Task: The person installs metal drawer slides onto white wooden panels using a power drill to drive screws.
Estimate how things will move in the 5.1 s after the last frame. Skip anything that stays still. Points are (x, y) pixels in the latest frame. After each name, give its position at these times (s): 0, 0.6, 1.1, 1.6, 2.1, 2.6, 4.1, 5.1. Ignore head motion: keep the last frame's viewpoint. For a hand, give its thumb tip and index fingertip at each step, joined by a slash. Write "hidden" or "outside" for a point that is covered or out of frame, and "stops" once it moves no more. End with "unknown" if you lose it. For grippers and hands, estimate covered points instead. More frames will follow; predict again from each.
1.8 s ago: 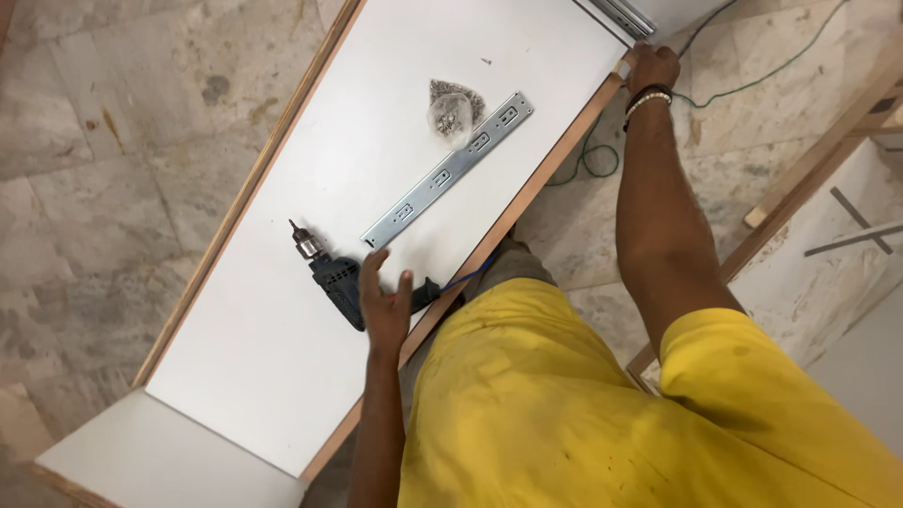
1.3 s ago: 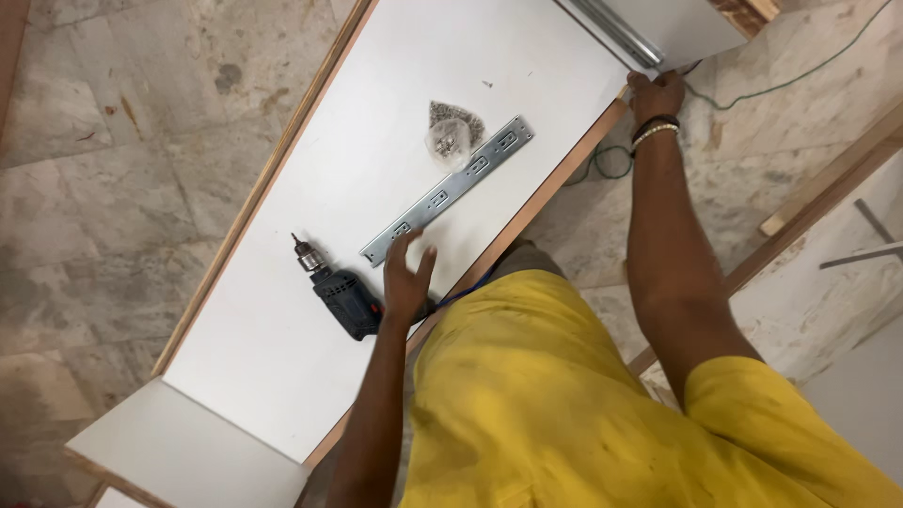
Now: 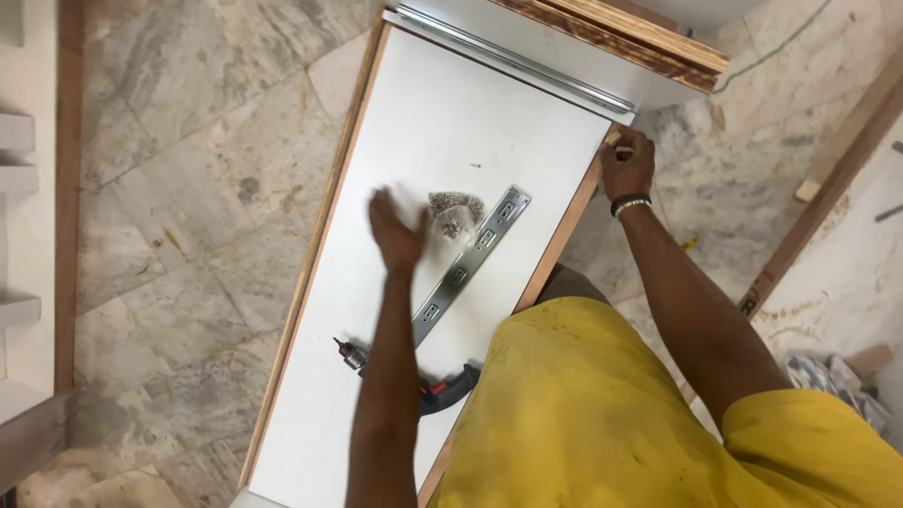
large white laminated panel: (420, 268) (420, 268) (420, 268) (420, 268) (440, 255) (440, 257) stops
small white square spacer block: (612, 135) (570, 165) (561, 171) stops
left hand: (428, 206)/(383, 184) (430, 328)/(412, 314) (435, 208)/(401, 189) (450, 43)/(382, 31) (434, 37)/(369, 40) (412, 47)/(385, 55) (367, 1)/(369, 59) (384, 25)/(388, 66)
right hand: (607, 147)/(619, 132) (561, 157)/(579, 148) (616, 129)/(610, 129) (625, 116)/(611, 124) (623, 118)/(606, 123) (620, 150)/(627, 138) (623, 155)/(628, 142) (606, 167)/(618, 147)

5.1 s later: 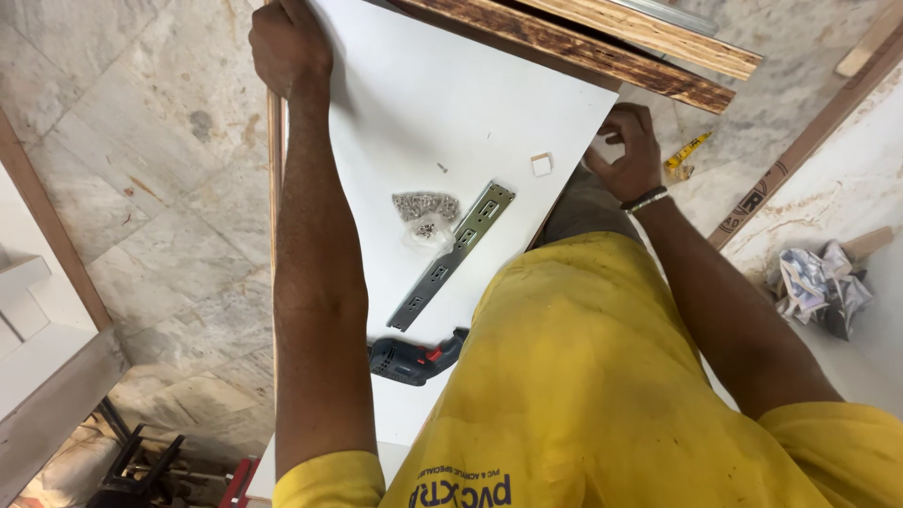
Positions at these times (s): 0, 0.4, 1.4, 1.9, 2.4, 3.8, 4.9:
long white-faced wooden strip: (610, 137) (605, 154) (660, 158) (689, 144) (693, 137) (383, 507) (372, 497)
large white laminated panel: (420, 226) (420, 225) (388, 249) (388, 249) (388, 249) (388, 249) (348, 298)
left hand: outside/(307, 35) outside/(308, 41) (431, 257)/(422, 247) (480, 321)/(470, 303) (462, 398)/(457, 387) (423, 504)/(422, 493) (372, 489)/(373, 500)
right hand: (588, 141)/(602, 116) (594, 160)/(608, 146) (683, 217)/(697, 179) (729, 213)/(746, 196) (786, 225)/(818, 209) (504, 440)/(499, 419) (374, 414)/(358, 420)

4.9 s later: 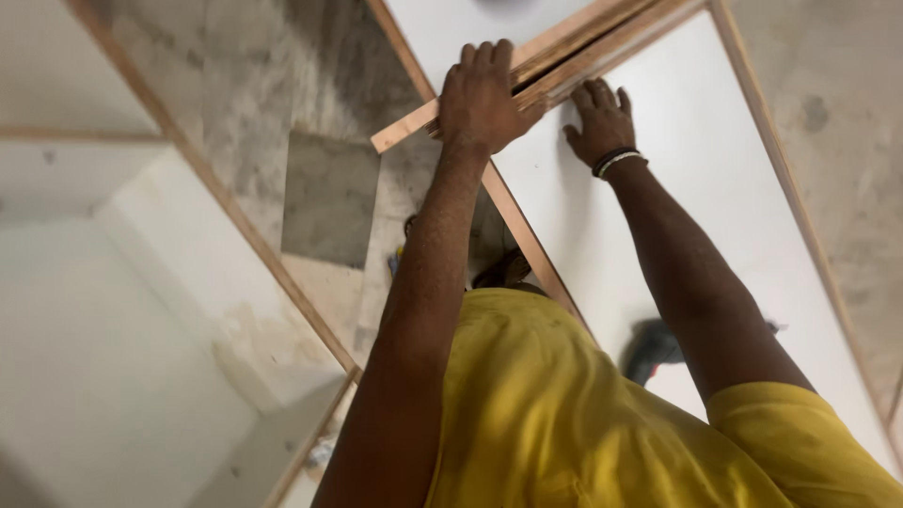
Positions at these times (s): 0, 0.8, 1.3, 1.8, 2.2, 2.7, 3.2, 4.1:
long white-faced wooden strip: (511, 66) (491, 83) (480, 93) (519, 11) outside outside (463, 127) (570, 142)
large white laminated panel: (720, 282) (706, 247) (699, 275) (698, 286) (704, 231) (689, 234) (588, 228) (588, 228)
right hand: (567, 133)/(575, 94) (570, 118)/(576, 109) (522, 175)/(521, 159) (594, 201)/(618, 181) (598, 224)/(627, 215) (597, 224)/(627, 213) (578, 218)/(585, 206) (550, 140)/(574, 125)

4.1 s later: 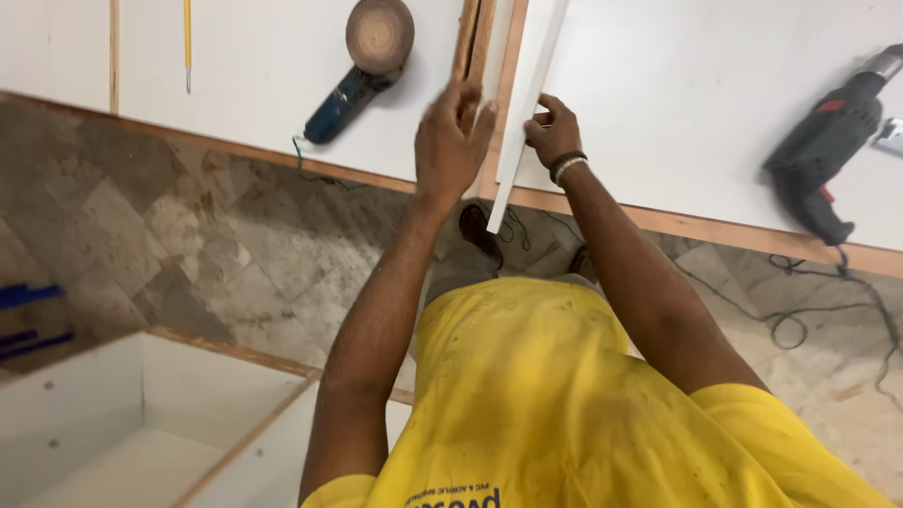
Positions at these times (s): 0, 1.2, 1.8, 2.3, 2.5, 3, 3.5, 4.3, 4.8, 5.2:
metal drawer slide (wide outer channel): (890, 137) (890, 137) (890, 137) (890, 137) (890, 137) (890, 137) (890, 137) (890, 137) outside outside
long white-faced wooden strip: (528, 110) (496, 116) (498, 131) (504, 124) (507, 76) stops
left hand: (499, 108)/(484, 90) (503, 63)/(464, 20) (500, 62)/(465, 28) (501, 60)/(468, 32) (502, 62)/(470, 32) (499, 58)/(463, 27) (499, 60)/(464, 34) (647, 163)/(643, 140) (751, 141)/(747, 118) (746, 150)/(747, 124)
right hand: (529, 126)/(536, 100) (495, 226)/(506, 229) (493, 206)/(496, 212) (495, 207)/(500, 219) (491, 195)/(514, 156) (489, 207)/(505, 140) (537, 180)/(559, 142) (852, 163)/outside (844, 193)/(861, 176) outside

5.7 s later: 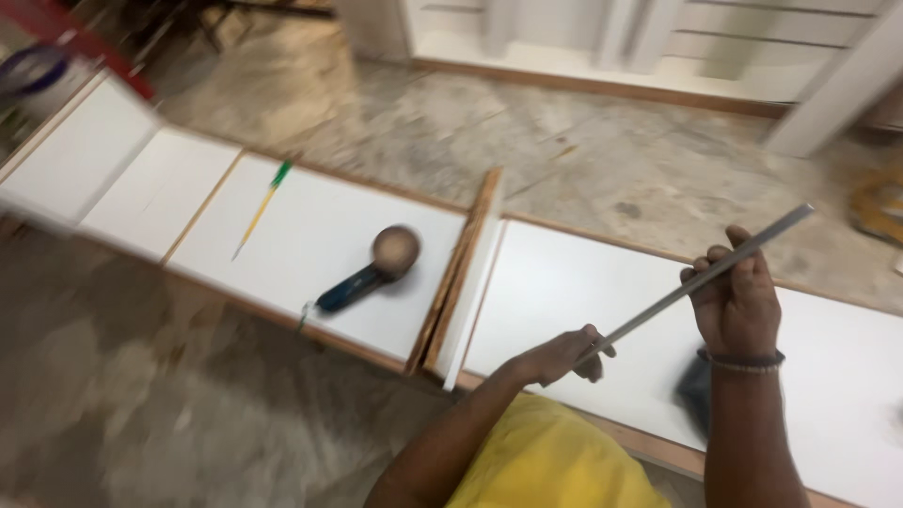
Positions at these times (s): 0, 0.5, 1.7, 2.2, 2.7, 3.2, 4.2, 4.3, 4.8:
metal drawer slide (wide outer channel): (691, 286) (536, 288) (653, 270) (577, 209) (518, 185) (518, 234) (511, 232) (512, 235) (517, 226)
narrow inner rail of drawer slide: hidden hidden hidden (612, 389) (640, 388) (715, 457) (730, 425) (733, 425) (723, 438)
left hand: (597, 332)/(608, 351) (510, 357)/(513, 353) (613, 350)/(612, 341) (566, 211)/(589, 208) (502, 175)/(495, 168) (537, 260)/(545, 249) (521, 245)/(529, 262) (521, 248)/(530, 264) (527, 250)/(537, 265)
right hand: (743, 259)/(732, 240) (554, 240)/(536, 246) (658, 235)/(656, 208) (595, 368)/(579, 343) (647, 407)/(635, 396) (701, 439)/(690, 458) (666, 399)/(666, 382) (668, 396)/(664, 381) (660, 398)/(659, 385)

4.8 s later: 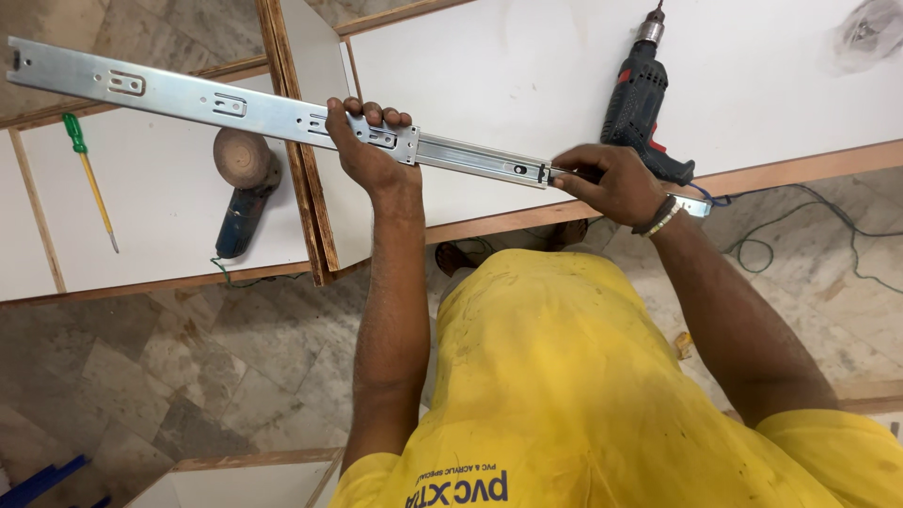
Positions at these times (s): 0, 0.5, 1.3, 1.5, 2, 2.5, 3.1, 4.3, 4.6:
metal drawer slide (wide outer channel): (247, 109) (273, 118) (530, 72) (561, 84) (550, 86) (544, 97) stops
narrow inner rail of drawer slide: (631, 192) (644, 193) (735, 196) (733, 196) (719, 195) (640, 151) (544, 150) (421, 201) (432, 176)
left hand: (329, 103)/(356, 113) (349, 107)/(368, 117) (530, 117)/(528, 128) (558, 134)/(547, 142) (549, 134)/(530, 119) (487, 166)/(503, 168) (422, 181)/(429, 190) (282, 235)/(291, 232) (291, 221)/(302, 217)
right hand: (560, 182)/(558, 167) (575, 177)/(573, 172) (730, 223)/(741, 206) (730, 230)/(741, 210) (694, 208)/(708, 176) (607, 169)/(597, 147) (589, 146)/(583, 121) (466, 203)/(466, 184) (482, 174)/(485, 150)

